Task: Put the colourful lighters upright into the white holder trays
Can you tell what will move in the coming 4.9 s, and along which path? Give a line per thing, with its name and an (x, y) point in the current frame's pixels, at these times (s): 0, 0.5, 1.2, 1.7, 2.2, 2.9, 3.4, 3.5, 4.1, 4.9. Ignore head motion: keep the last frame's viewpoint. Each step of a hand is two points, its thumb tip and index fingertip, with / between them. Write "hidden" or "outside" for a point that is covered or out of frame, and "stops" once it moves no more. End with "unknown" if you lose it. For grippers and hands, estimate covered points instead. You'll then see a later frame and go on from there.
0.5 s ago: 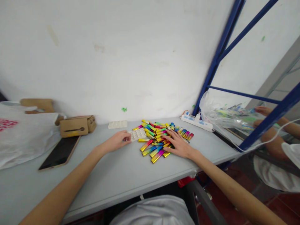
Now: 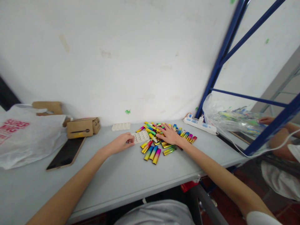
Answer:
white holder tray: (141, 136) (141, 136) (141, 137) (137, 138) (131, 139) (144, 142) stops
gold lighter: hidden hidden hidden hidden (144, 140) (150, 129) (146, 130) (147, 130) (142, 132) (135, 135)
left hand: (135, 143)/(131, 145) (135, 143)/(131, 145) (135, 143)/(131, 145) (132, 145)/(126, 145) (127, 147)/(124, 133) (140, 149)/(136, 140) (138, 152)/(135, 140) (138, 152)/(135, 140) (138, 152)/(136, 140) (137, 151)/(134, 142)
right hand: (157, 136)/(156, 126) (143, 129)/(144, 123) (159, 131)/(158, 129) (150, 140)/(149, 138) (148, 141)/(150, 140) (149, 124)/(149, 128) (147, 126)/(153, 134) (147, 127)/(153, 134) (142, 129)/(143, 135) (133, 134)/(137, 137)

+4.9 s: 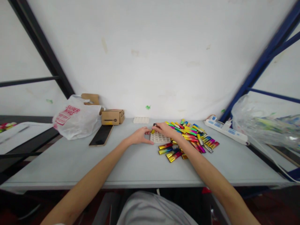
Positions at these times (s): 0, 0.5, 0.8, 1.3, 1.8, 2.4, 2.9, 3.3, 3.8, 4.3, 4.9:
white holder tray: (160, 138) (158, 134) (154, 133) (156, 135) (160, 138) stops
gold lighter: (153, 129) (151, 127) (147, 126) (149, 128) (154, 131) (153, 130) (153, 130) (153, 130) (153, 130) hidden hidden
red and gold lighter: hidden (165, 146) (165, 145) (166, 136) (167, 130) (166, 133) (161, 135) (155, 133) (155, 132) stops
blue and gold lighter: hidden (165, 151) (165, 151) (165, 151) (165, 151) (165, 151) (165, 151) (165, 151) (165, 151) (165, 151) (164, 141)
left hand: (154, 144)/(152, 136) (152, 141)/(148, 135) (149, 140)/(144, 134) (151, 142)/(145, 135) (156, 145)/(150, 137) stops
right hand: (152, 128)/(155, 131) (164, 135)/(167, 136) (171, 146)/(170, 144) (166, 132)/(165, 131) (161, 126)/(163, 131) (161, 131)/(165, 136) (159, 131)/(161, 135) (156, 133)/(155, 133) (154, 130)/(155, 131) (161, 139)/(162, 139) (166, 143)/(166, 139)

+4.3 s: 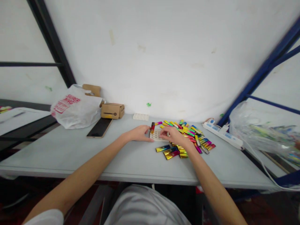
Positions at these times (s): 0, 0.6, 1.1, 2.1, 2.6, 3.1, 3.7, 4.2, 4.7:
blue and gold lighter: (163, 149) (163, 138) (162, 133) (164, 132) (162, 129) (156, 132) (154, 130) stops
right hand: (159, 137)/(161, 137) (164, 140)/(165, 137) (161, 130)/(159, 129) (158, 132)/(163, 136) (160, 127)/(159, 132) (155, 132)/(156, 134) (152, 132)/(155, 131) (166, 126)/(166, 127) (169, 123)/(167, 124)

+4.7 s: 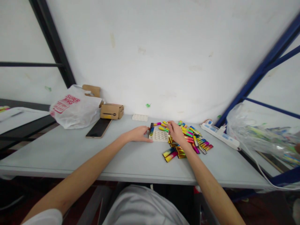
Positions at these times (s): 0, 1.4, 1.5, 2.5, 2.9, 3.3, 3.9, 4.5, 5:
blue and gold lighter: (169, 128) hidden hidden (165, 128) (156, 131) (154, 132) (152, 133) stops

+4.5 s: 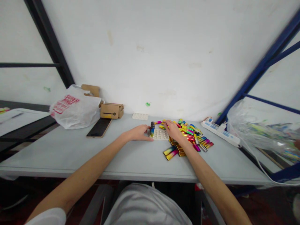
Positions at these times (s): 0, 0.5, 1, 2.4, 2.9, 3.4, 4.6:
magenta and gold lighter: (157, 122) (158, 121) (169, 124) (157, 133) (154, 133) stops
right hand: (164, 124)/(161, 123) (159, 123)/(158, 122) (169, 120)/(167, 118) (155, 128)/(161, 135) (152, 132)/(157, 134) (150, 134)/(154, 133) (167, 125)/(167, 126)

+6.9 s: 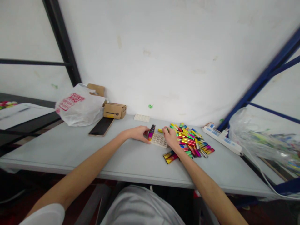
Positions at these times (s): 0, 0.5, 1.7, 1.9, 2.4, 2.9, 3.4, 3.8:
green and gold lighter: (164, 131) (161, 132) (156, 131) stops
right hand: (164, 128)/(164, 134) (160, 127)/(162, 133) (167, 129)/(165, 129) (166, 131)/(165, 131) (167, 126)/(167, 128) (165, 125)/(164, 130) (162, 128)/(168, 134) (163, 126)/(164, 132)

